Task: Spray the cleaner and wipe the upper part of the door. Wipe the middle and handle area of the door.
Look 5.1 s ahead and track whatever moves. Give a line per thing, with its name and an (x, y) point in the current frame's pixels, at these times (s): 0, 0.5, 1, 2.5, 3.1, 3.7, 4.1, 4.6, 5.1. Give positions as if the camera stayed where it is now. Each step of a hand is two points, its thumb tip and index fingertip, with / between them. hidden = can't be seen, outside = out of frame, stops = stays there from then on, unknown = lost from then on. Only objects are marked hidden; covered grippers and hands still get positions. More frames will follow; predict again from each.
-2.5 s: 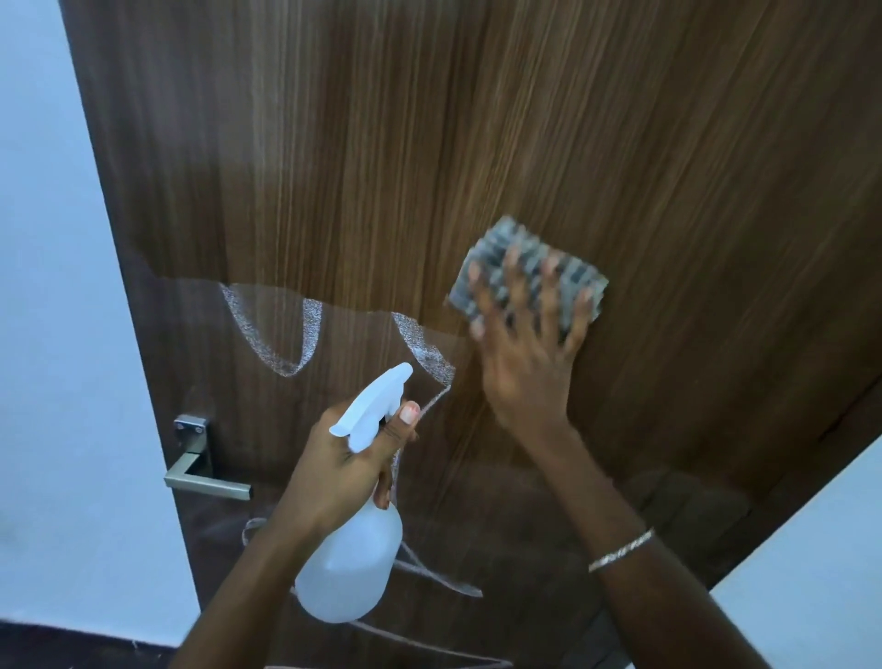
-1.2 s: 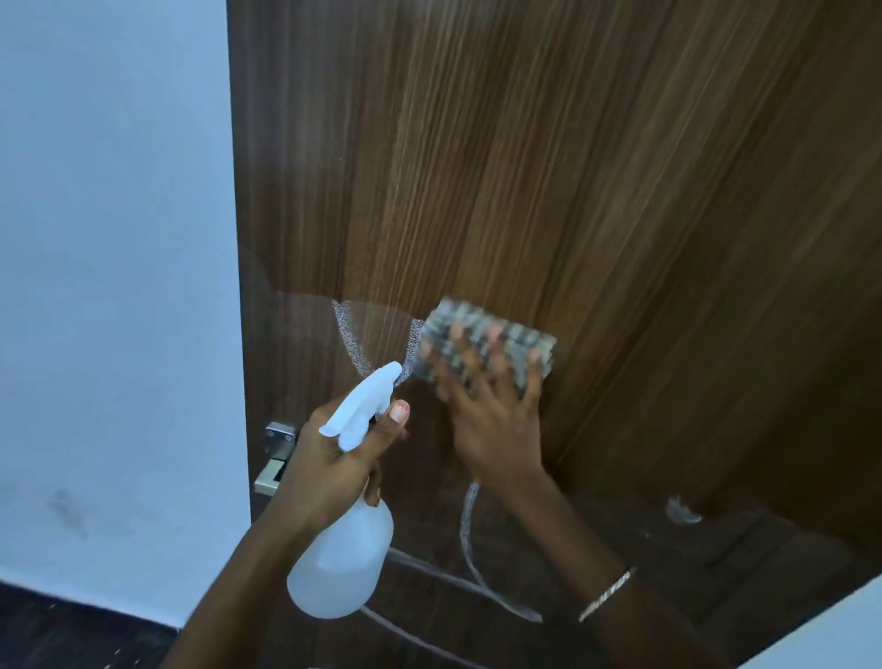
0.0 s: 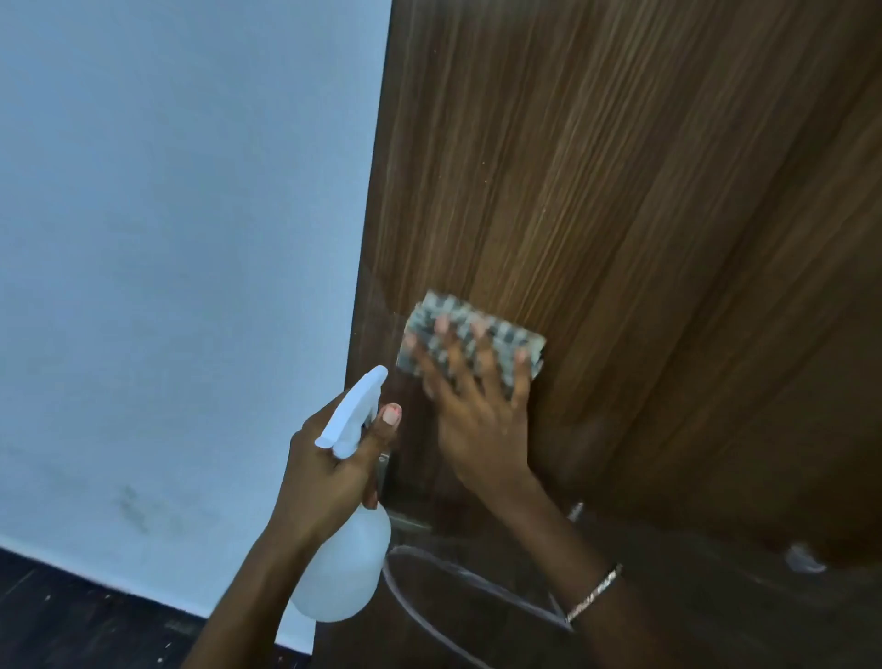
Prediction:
white translucent spray bottle: (349, 517) (305, 491) (274, 502) (297, 543) (281, 562) (284, 565) (281, 571) (249, 588) (207, 607)
checkered cleaning cloth: (471, 345) (437, 223) (402, 364) (457, 443) (435, 502) (432, 503) (457, 450) (354, 405) (363, 420)
left hand: (387, 410)/(374, 394) (351, 380)/(336, 373) (319, 393)/(320, 384) (335, 443)/(334, 431) (328, 460)/(325, 453) (328, 470)/(327, 460) (328, 473)/(325, 464) (292, 483)/(295, 469) (251, 499)/(259, 484)
right hand: (446, 383)/(425, 338) (395, 256)/(388, 198) (385, 397)/(357, 348) (470, 464)/(416, 447) (426, 533)/(405, 498) (400, 536)/(391, 499) (447, 471)/(413, 443) (360, 429)/(326, 428) (355, 442)/(346, 438)

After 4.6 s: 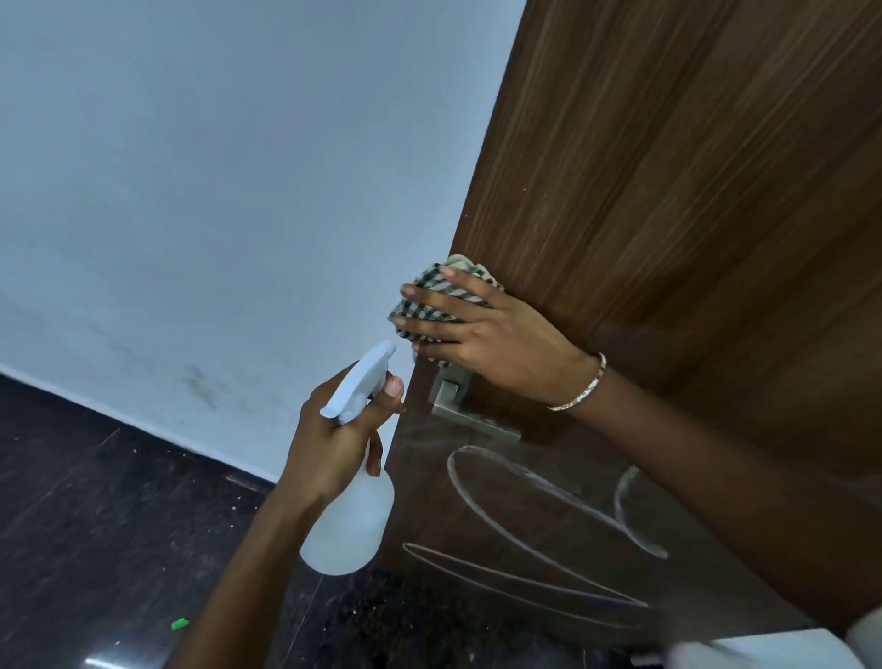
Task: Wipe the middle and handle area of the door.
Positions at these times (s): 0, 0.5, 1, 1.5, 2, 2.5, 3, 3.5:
white translucent spray bottle: (354, 479) (314, 491) (307, 487) (303, 490) (321, 504) (355, 500) (398, 511) (410, 529)
checkered cleaning cloth: (445, 303) (461, 321) (442, 367) (466, 330) (425, 378) (472, 354) (542, 369) (498, 423)
left hand: (395, 381)/(388, 366) (350, 394)/(351, 379) (348, 389)/(351, 385) (340, 389)/(343, 377) (357, 404)/(355, 391) (401, 403)/(394, 390) (454, 426)/(440, 403) (480, 441)/(456, 419)
right hand: (452, 330)/(413, 326) (453, 343)/(440, 338) (394, 414)/(411, 411) (449, 329)/(450, 347) (373, 419)/(389, 434) (498, 387)/(467, 357) (559, 393)/(537, 355) (494, 453)/(472, 429)

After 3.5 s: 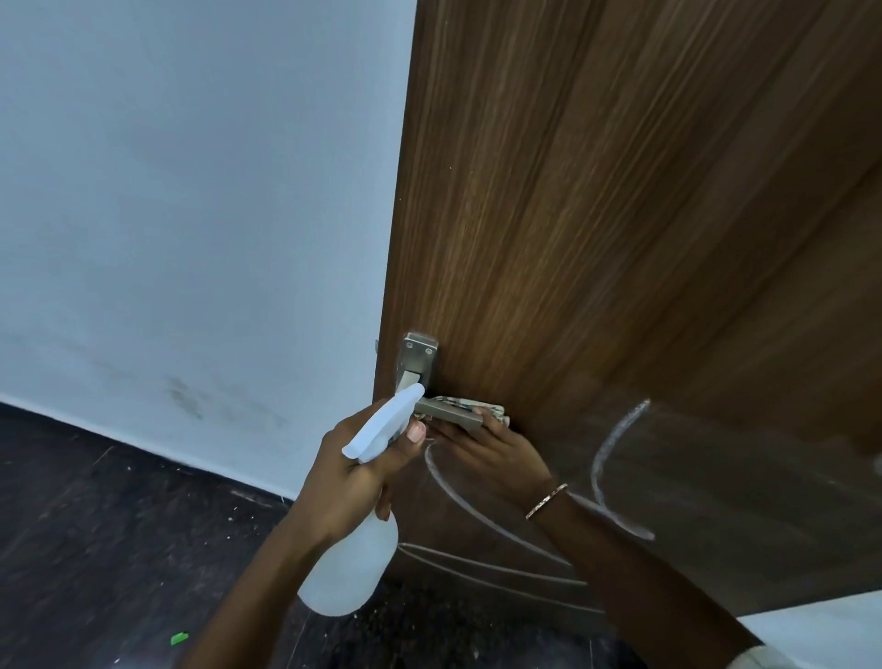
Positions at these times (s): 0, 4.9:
white translucent spray bottle: (358, 517) (659, 521)
checkered cleaning cloth: (469, 412) (726, 429)
left hand: (426, 424)/(408, 407) (752, 441)/(705, 449)
right hand: (466, 442)/(443, 420) (663, 451)/(735, 415)

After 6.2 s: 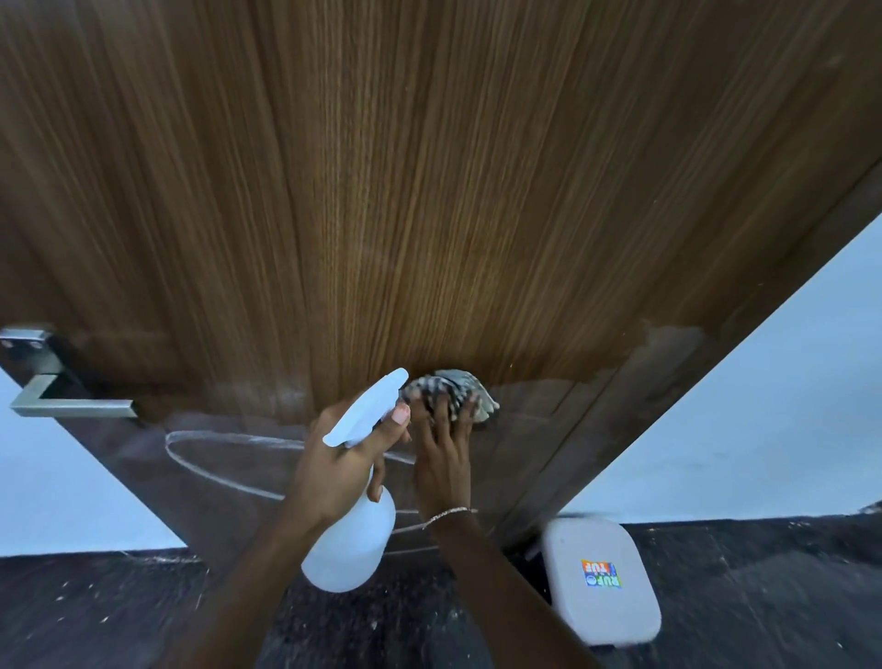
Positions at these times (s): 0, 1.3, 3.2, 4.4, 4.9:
white translucent spray bottle: (356, 498) (437, 469) (514, 437) (335, 525) (61, 625)
checkered cleaning cloth: (451, 396) (635, 374) (669, 369) (428, 408) (236, 394)
left hand: (404, 409)/(408, 413) (492, 394)/(485, 396) (583, 377)/(557, 386) (371, 445)/(368, 434) (112, 518)/(125, 498)
right hand: (427, 436)/(426, 385) (594, 378)/(642, 363) (666, 372)/(717, 360) (402, 461)/(401, 401) (207, 447)/(179, 397)

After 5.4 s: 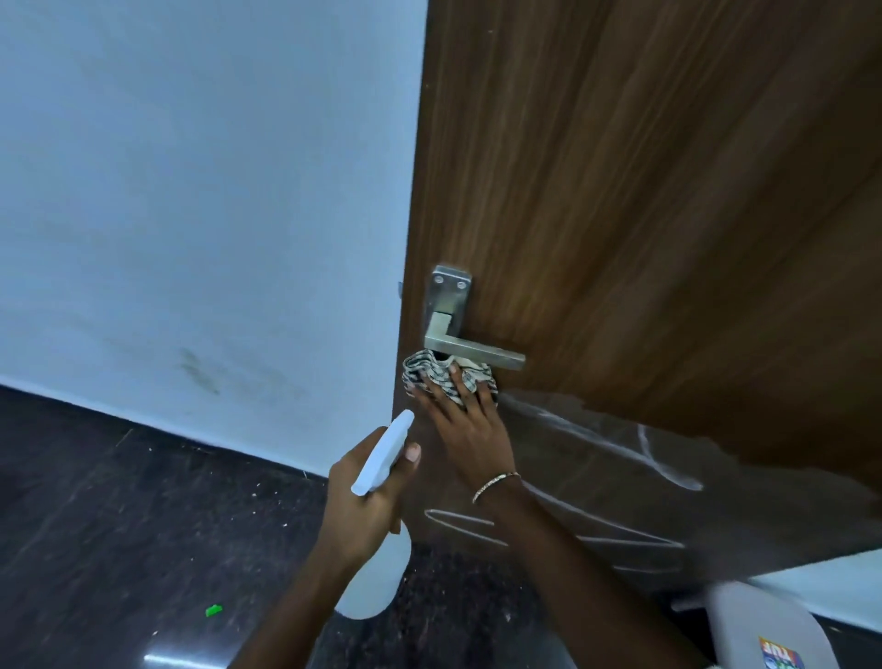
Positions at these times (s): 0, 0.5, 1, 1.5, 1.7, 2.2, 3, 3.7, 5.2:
white translucent spray bottle: (378, 530) (373, 469) (387, 483) (381, 506) (379, 508) (357, 521) (390, 521) (454, 530) (572, 527)
checkered cleaning cloth: (449, 377) (432, 358) (530, 405) (538, 412) (454, 378) (421, 397) (597, 426) (703, 455) (879, 499)
left hand: (422, 453)/(410, 438) (396, 413)/(394, 400) (404, 441)/(407, 432) (396, 469)/(399, 457) (398, 466)/(401, 450) (367, 481)/(363, 454) (414, 483)/(412, 459) (489, 487)/(482, 486) (637, 503)/(635, 502)
right hand: (439, 418)/(424, 378) (434, 386)/(407, 362) (513, 410)/(534, 389) (510, 406)/(542, 399) (428, 385)/(440, 365) (413, 405)/(402, 391) (568, 423)/(615, 418) (673, 448)/(724, 444) (845, 496)/outside

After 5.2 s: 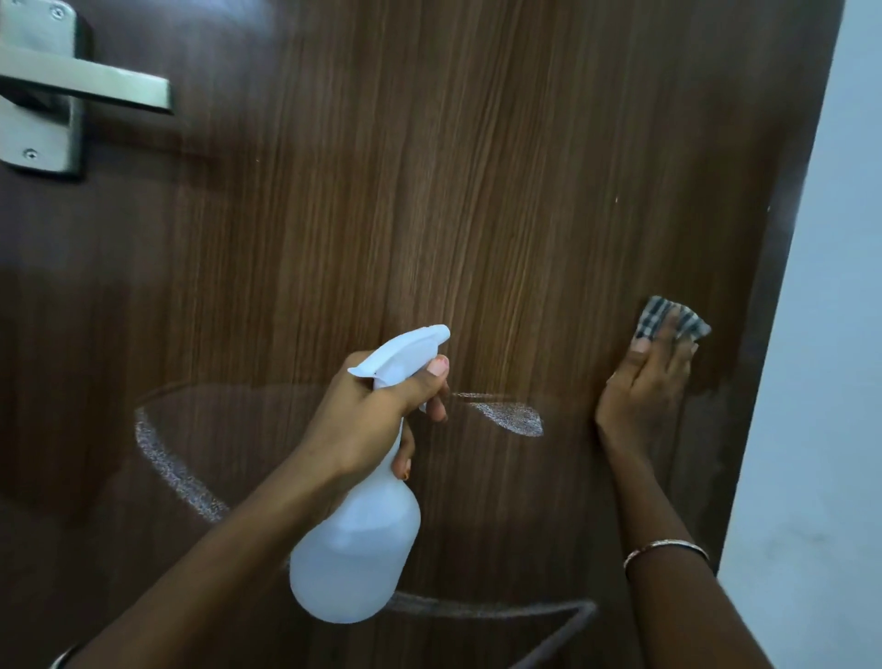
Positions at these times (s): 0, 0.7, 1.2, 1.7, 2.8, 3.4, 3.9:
white translucent spray bottle: (368, 490) (404, 461) (436, 446) (464, 472) (497, 572) (456, 564) (464, 566)
checkered cleaning cloth: (668, 331) (527, 276) (540, 308) (742, 342) (678, 425) (708, 395) (617, 409)
left hand: (439, 359)/(445, 382) (466, 323)/(478, 342) (494, 310)/(503, 324) (524, 346)/(528, 375) (565, 450)/(563, 488) (522, 443)/(522, 456) (521, 445)/(524, 458)
right hand: (647, 341)/(675, 316) (507, 303)/(525, 257) (510, 329)/(527, 286) (725, 352)/(756, 333) (648, 430)/(674, 405) (698, 400)/(719, 379) (597, 428)/(614, 390)

